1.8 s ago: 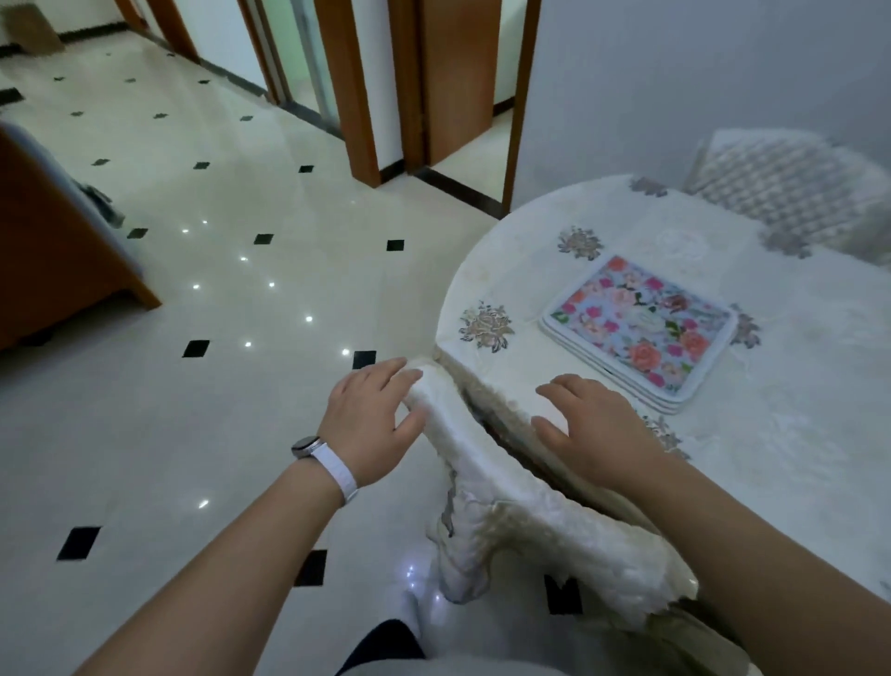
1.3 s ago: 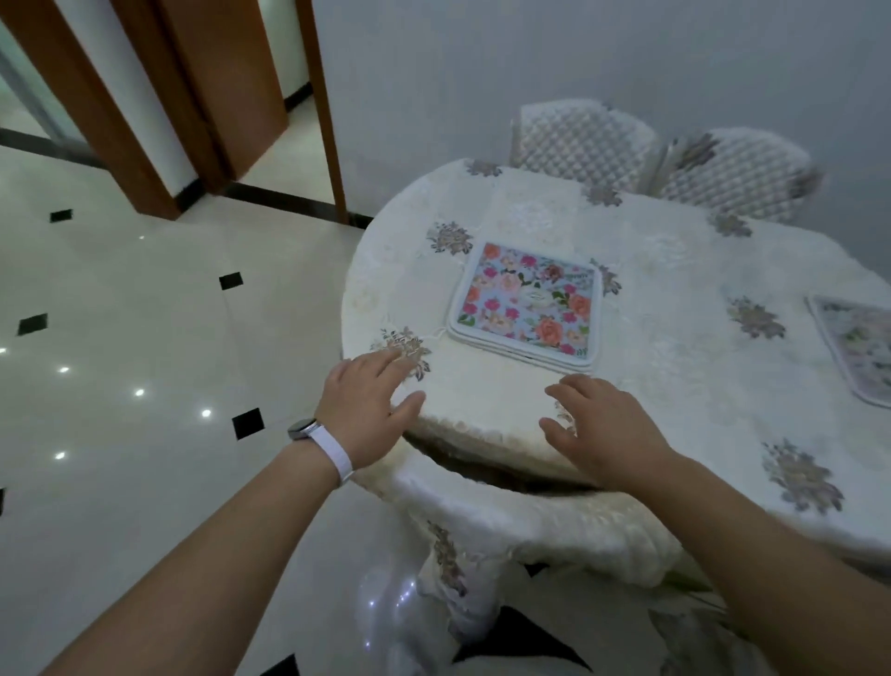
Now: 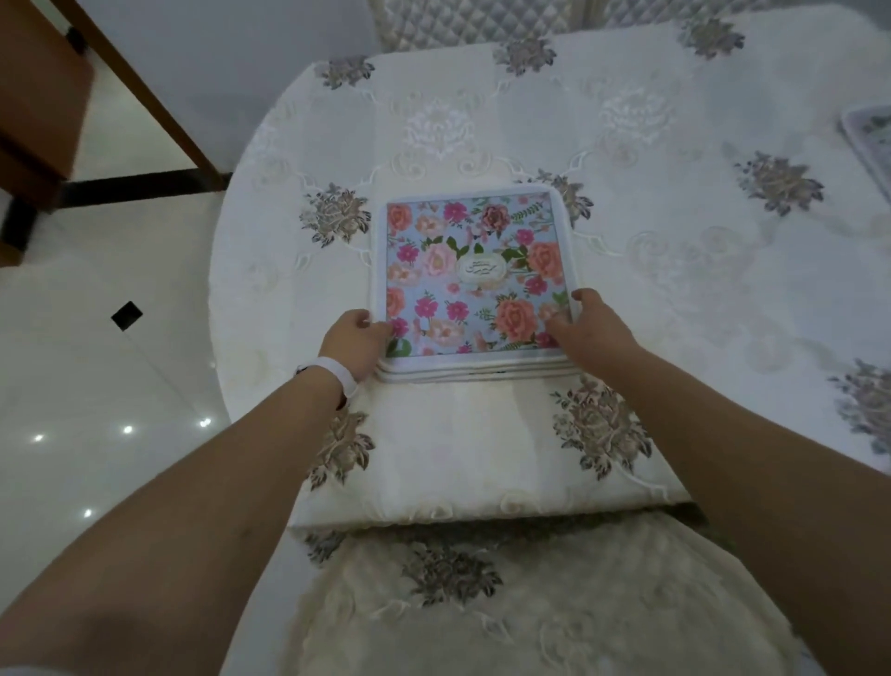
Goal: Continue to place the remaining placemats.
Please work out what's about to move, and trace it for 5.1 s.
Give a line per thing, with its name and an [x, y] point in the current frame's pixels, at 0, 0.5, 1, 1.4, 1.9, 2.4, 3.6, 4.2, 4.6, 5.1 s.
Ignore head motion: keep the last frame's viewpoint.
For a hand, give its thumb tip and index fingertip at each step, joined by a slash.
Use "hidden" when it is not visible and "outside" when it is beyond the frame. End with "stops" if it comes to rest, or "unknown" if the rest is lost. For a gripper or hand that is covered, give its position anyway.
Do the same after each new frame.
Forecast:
blue floral placemat: [476, 275] [477, 275] [479, 283] [438, 292] [230, 330] outside [83, 97] outside outside outside
left hand: [388, 323]/[367, 313] [390, 315]/[372, 304] [405, 333]/[400, 312] [344, 360]/[340, 339] [102, 442]/[80, 418] outside outside outside outside outside
right hand: [551, 309]/[576, 294] [560, 303]/[576, 292] [560, 308]/[574, 303] [529, 329]/[548, 327] [289, 373]/[313, 360] outside [93, 89]/[106, 81] outside outside outside

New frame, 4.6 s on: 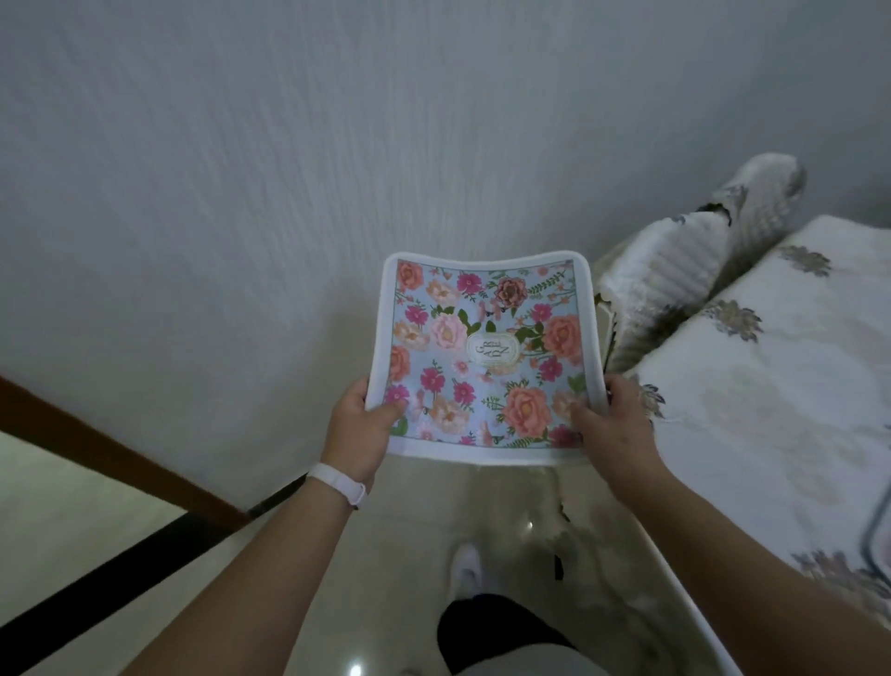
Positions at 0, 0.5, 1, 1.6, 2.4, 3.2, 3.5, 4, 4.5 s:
blue floral placemat: [487, 357] [510, 235] [560, 181] [663, 174] [823, 222] [884, 240] [887, 228] [883, 220] [869, 255]
left hand: [405, 405]/[403, 381] [444, 254]/[444, 236] [497, 191]/[502, 175] [590, 176]/[597, 166] [756, 199]/[775, 194] [845, 212]/[862, 215] [853, 202]/[872, 205] [845, 196]/[866, 193] [862, 236]/[878, 239]
right hand: [567, 398]/[580, 389] [566, 271]/[576, 267] [600, 215]/[615, 214] [682, 212]/[701, 215] [830, 258]/[836, 267] [843, 260]/[846, 262] [845, 247]/[848, 249] [844, 243]/[850, 243] [821, 259]/[824, 264]

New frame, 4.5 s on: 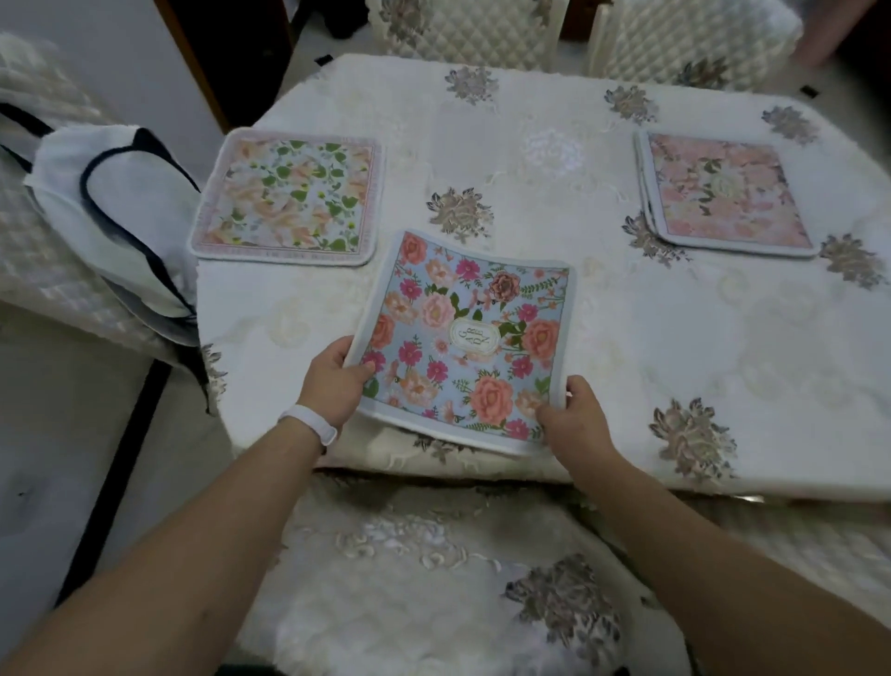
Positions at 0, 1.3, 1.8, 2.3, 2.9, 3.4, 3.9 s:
blue floral placemat: [466, 342] [447, 374] [433, 366] stops
left hand: [372, 365]/[378, 343] [383, 421]/[384, 374] [342, 373]/[350, 355] [347, 369]/[351, 342] [412, 384]/[418, 350] [445, 320]/[447, 277] [421, 318]/[401, 277]
right hand: [537, 396]/[545, 388] [543, 394]/[557, 385] [530, 424]/[540, 417] [521, 435]/[538, 442] [459, 407]/[475, 364] [432, 334]/[452, 287] [462, 316]/[490, 282]

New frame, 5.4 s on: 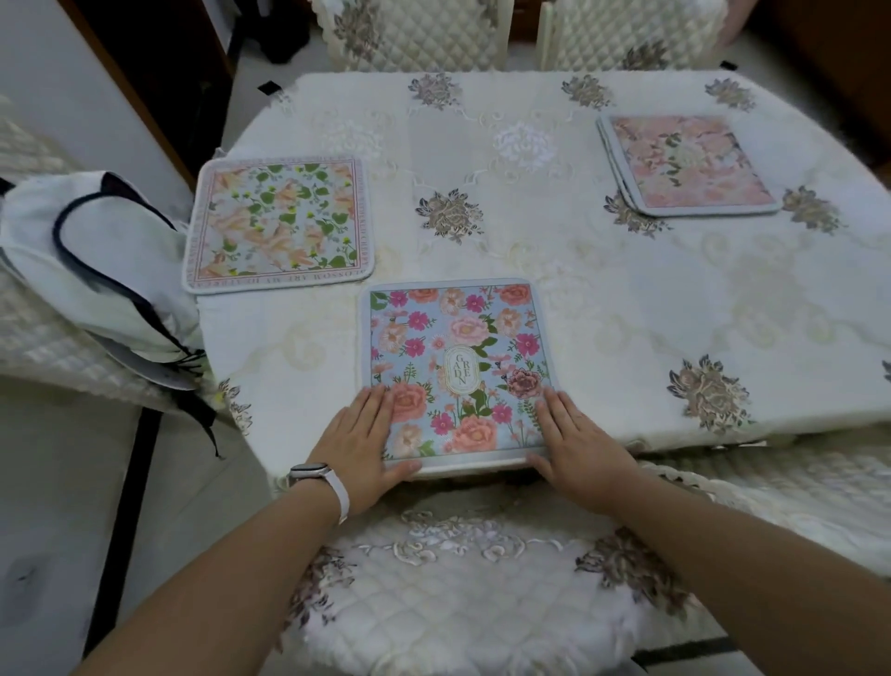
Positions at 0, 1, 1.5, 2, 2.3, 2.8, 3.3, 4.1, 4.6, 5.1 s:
left hand: [420, 456]/[389, 388] [735, 376]/[694, 352] [826, 334]/[791, 313] outside/[873, 308] outside outside outside outside outside [861, 87]/[823, 107]
right hand: [527, 447]/[542, 392] [873, 352]/[847, 321] outside outside outside outside outside outside outside [880, 5]/[839, 14]

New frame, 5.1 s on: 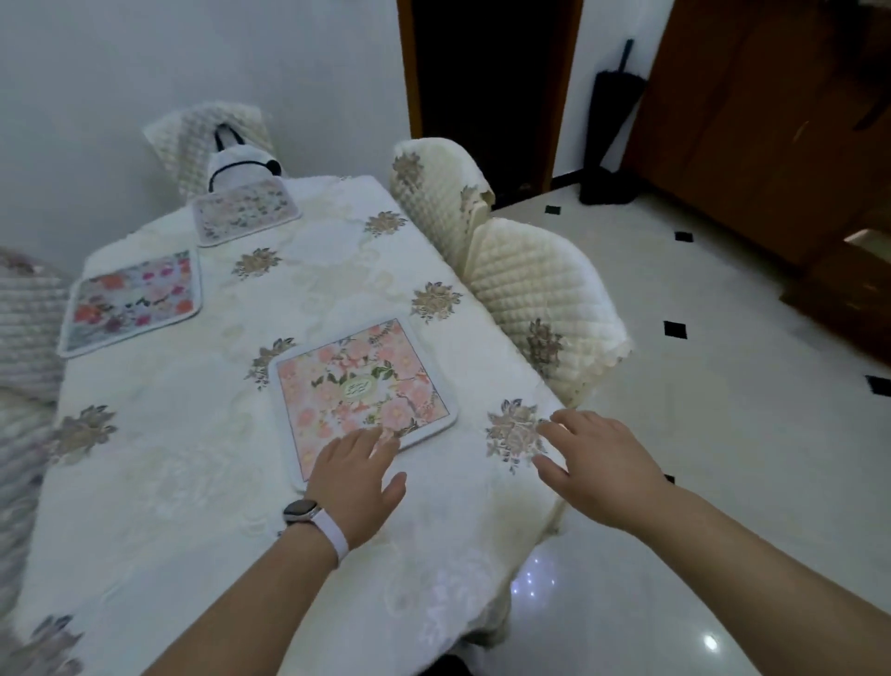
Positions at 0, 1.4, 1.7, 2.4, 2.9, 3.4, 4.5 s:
pink floral placemat: [359, 390] [364, 396] [371, 391] [424, 371] [526, 338] [698, 294] [643, 154]
left hand: [398, 479]/[387, 460] [305, 442]/[297, 439] [317, 443]/[313, 440] [364, 420]/[358, 402] [463, 377]/[460, 362] [649, 320]/[646, 310] [603, 167]/[604, 160]
right hand: [536, 453]/[535, 425] [420, 364]/[428, 360] [426, 361]/[429, 354] [484, 348]/[485, 337] [602, 320]/[606, 311] [794, 283]/[800, 275] [712, 141]/[713, 128]

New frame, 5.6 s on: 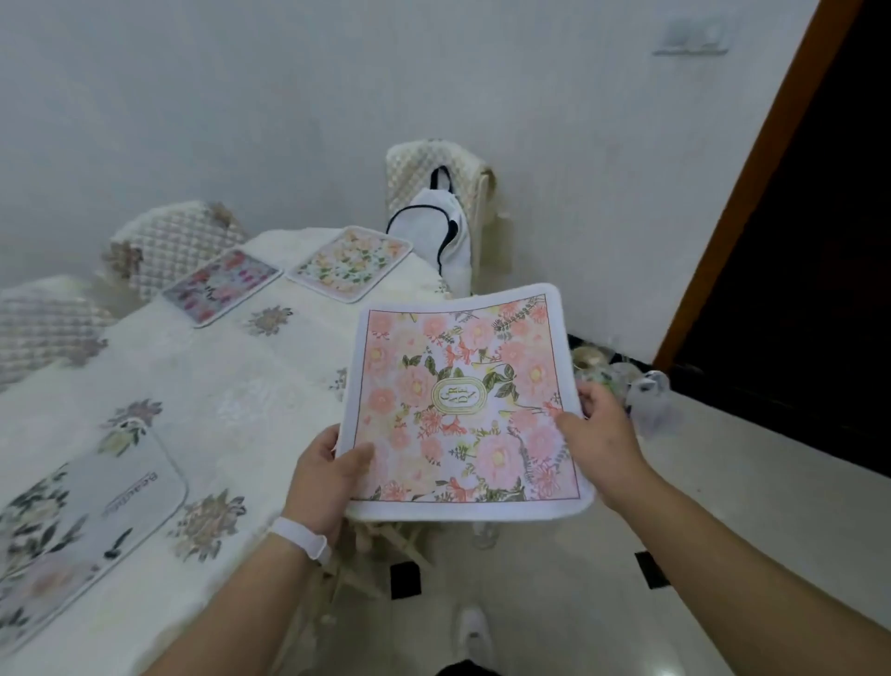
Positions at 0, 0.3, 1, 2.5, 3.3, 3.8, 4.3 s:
pink floral placemat: [462, 404] [391, 343] [348, 335] [341, 371] [346, 367] [352, 372] [352, 372]
left hand: [370, 445]/[370, 429] [315, 377]/[315, 365] [295, 366]/[294, 356] [313, 411]/[299, 400] [309, 393]/[281, 395] [330, 362]/[311, 351] [314, 346]/[289, 342]
right hand: [555, 410]/[559, 392] [460, 337]/[466, 325] [393, 321]/[396, 316] [400, 323]/[397, 321] [405, 340]/[405, 330] [341, 367]/[321, 352] [321, 344]/[309, 330]

